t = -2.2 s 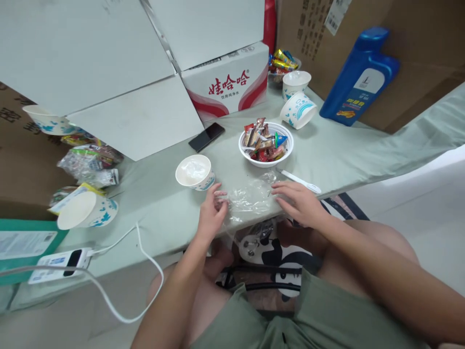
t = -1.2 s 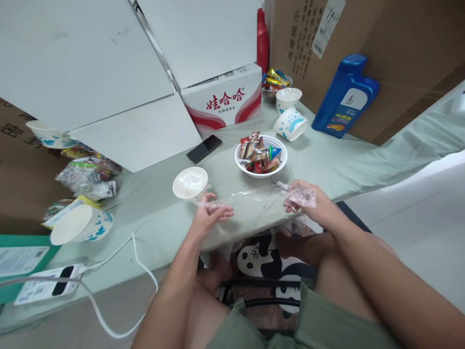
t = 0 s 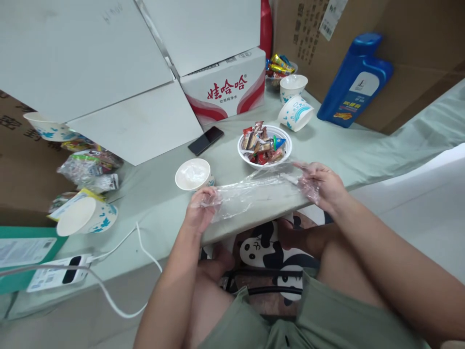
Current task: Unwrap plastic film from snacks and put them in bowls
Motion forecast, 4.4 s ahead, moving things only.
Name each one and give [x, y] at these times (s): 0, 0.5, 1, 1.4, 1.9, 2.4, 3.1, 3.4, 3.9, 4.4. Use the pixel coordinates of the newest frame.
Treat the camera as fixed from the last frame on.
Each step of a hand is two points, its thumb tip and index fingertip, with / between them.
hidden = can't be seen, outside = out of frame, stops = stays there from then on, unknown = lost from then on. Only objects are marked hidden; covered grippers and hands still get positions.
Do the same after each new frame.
clear plastic film: [256, 192] [253, 198] [263, 222] [252, 194] [244, 198] [253, 206] [246, 194] [248, 196] [251, 202] [245, 197]
left hand: [211, 191]/[210, 195] [224, 205]/[218, 186] [230, 212]/[233, 188] [237, 196]/[243, 188] [238, 195]/[237, 191] [243, 194]/[238, 202] [244, 196]/[240, 193] [237, 195]/[234, 191] [243, 204]/[237, 194] [248, 202]/[245, 194]
right hand: [302, 175]/[311, 177] [288, 187]/[286, 175] [259, 199]/[255, 189] [253, 188]/[256, 188] [258, 188]/[253, 185] [260, 185]/[267, 198] [252, 193]/[258, 187] [256, 188]/[259, 184] [264, 192]/[264, 186] [251, 196]/[245, 203]

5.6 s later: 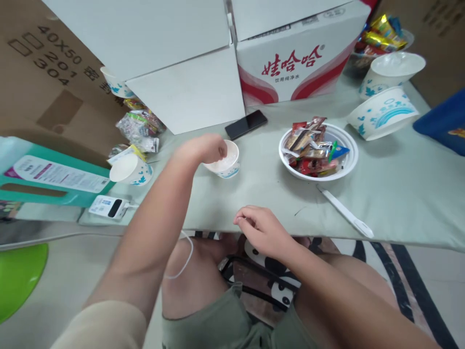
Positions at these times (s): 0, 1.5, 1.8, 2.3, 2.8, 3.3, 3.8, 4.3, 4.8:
clear plastic film: [150, 144] [158, 146] [160, 149] [233, 201] [253, 188] [256, 190] [257, 192] [254, 189] [273, 198]
bunch of small snack packets: [150, 144] [156, 146] [156, 151] [230, 202] [252, 188] [254, 189] [254, 192] [252, 189] [266, 197]
white utility knife: [347, 212] [347, 212] [347, 212] [347, 212] [336, 200] [282, 195] [290, 211] [342, 226] [342, 226]
right hand: [240, 221]/[235, 229] [149, 157]/[158, 148] [150, 165]/[157, 152] [229, 215]/[243, 202] [334, 197]/[336, 190] [285, 199]/[281, 214] [297, 207]/[300, 222] [291, 202]/[289, 186] [296, 213]/[290, 214]

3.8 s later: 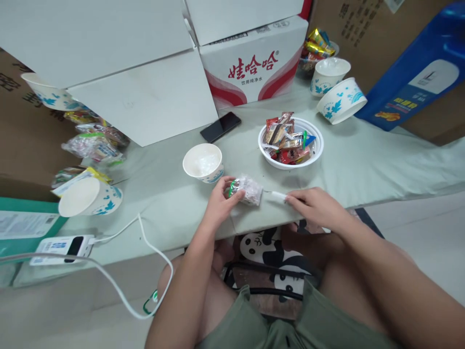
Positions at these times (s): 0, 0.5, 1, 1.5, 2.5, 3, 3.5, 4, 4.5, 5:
clear plastic film: [246, 190] [247, 186] [266, 192] [268, 192] [248, 199] [249, 200] [259, 213] [257, 197] [246, 205] [248, 203]
bunch of small snack packets: [244, 190] [244, 187] [258, 192] [266, 193] [260, 197] [264, 205] [264, 211] [260, 196] [258, 201] [255, 198]
white utility knife: [285, 199] [324, 200] stops
left hand: [244, 189]/[237, 181] [240, 189]/[242, 190] [249, 191]/[250, 189] [219, 189]/[217, 186] [218, 179]/[216, 190] [206, 177]/[206, 186] [250, 201]/[243, 194] [226, 177]/[225, 183] [233, 179]/[228, 187] [234, 183]/[229, 187]
right hand: [286, 195]/[292, 209] [281, 192]/[276, 178] [287, 201]/[282, 203] [306, 187]/[302, 191] [266, 198]/[254, 195] [280, 212]/[270, 204] [284, 208]/[263, 192] [304, 198]/[296, 207] [260, 199]/[249, 187] [255, 211]/[257, 187]

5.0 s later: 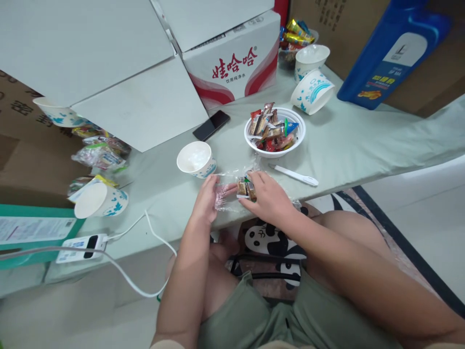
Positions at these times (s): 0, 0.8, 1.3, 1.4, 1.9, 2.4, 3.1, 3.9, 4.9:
clear plastic film: [232, 190] [242, 187] [260, 194] [260, 195] [259, 191] [257, 194] [260, 196] [247, 207] [247, 189]
bunch of small snack packets: [246, 188] [262, 176] [306, 131] [308, 100] [284, 118] [287, 122] stops
left hand: [222, 175]/[219, 179] [223, 172]/[219, 182] [217, 174]/[214, 181] [216, 173]/[214, 181] [217, 174]/[214, 180] [216, 171]/[213, 180] [214, 183]/[223, 191] [203, 175]/[208, 177] [210, 178]/[211, 181]
right hand: [243, 198]/[245, 177] [262, 184]/[260, 165] [297, 138]/[305, 114] [297, 118]/[305, 96] [284, 127]/[281, 110] [307, 150]/[305, 127] [298, 160]/[293, 149] [277, 176]/[278, 176] [287, 173]/[285, 166]

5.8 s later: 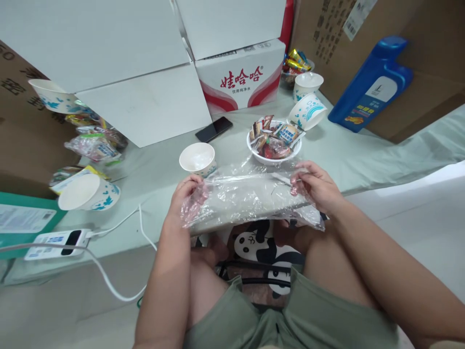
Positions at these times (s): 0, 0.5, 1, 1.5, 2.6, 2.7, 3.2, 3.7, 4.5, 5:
clear plastic film: [251, 197] [251, 205] [255, 199] [236, 209] [247, 197] [243, 197] [249, 197] [255, 183] [190, 146] [188, 166]
left hand: [201, 186]/[199, 185] [222, 190]/[212, 191] [223, 194]/[219, 176] [213, 194]/[210, 168] [241, 198]/[230, 177] [240, 198]/[229, 173] [233, 190]/[231, 188] [230, 191]/[225, 180] [178, 178]/[177, 177] [176, 182]/[176, 184]
right hand: [293, 176]/[294, 173] [286, 179]/[296, 194] [291, 186]/[289, 169] [243, 210]/[243, 210] [255, 195]/[259, 181] [254, 193]/[261, 188] [265, 188]/[264, 181] [255, 190]/[261, 188] [198, 147]/[196, 144] [193, 166]/[190, 169]

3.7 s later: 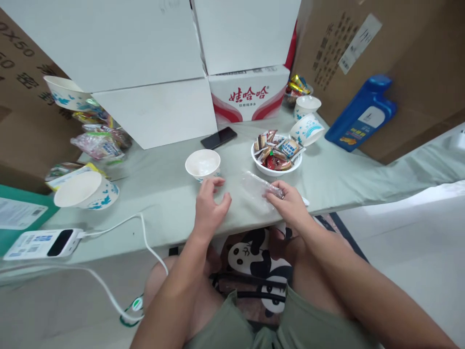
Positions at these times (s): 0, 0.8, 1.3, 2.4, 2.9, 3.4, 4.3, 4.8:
clear plastic film: [260, 190] [199, 150] [195, 170] hidden hidden hidden hidden hidden
white plastic bowl of snacks: [276, 155] [276, 155] [276, 155] hidden [280, 147] [283, 143] [287, 136] [297, 123]
white paper bowl with blue print: [307, 130] [307, 130] [307, 130] [311, 122] [330, 129] [335, 135] [331, 148] [336, 144]
left hand: [236, 195]/[231, 185] [187, 180]/[185, 179] [184, 184]/[183, 186] unknown
right hand: [260, 196]/[265, 195] [207, 151]/[205, 149] [199, 169]/[197, 172] [301, 141]/[301, 130] [341, 143]/[339, 142] [336, 155]/[341, 139] [335, 154]/[343, 147] [323, 165]/[333, 150]

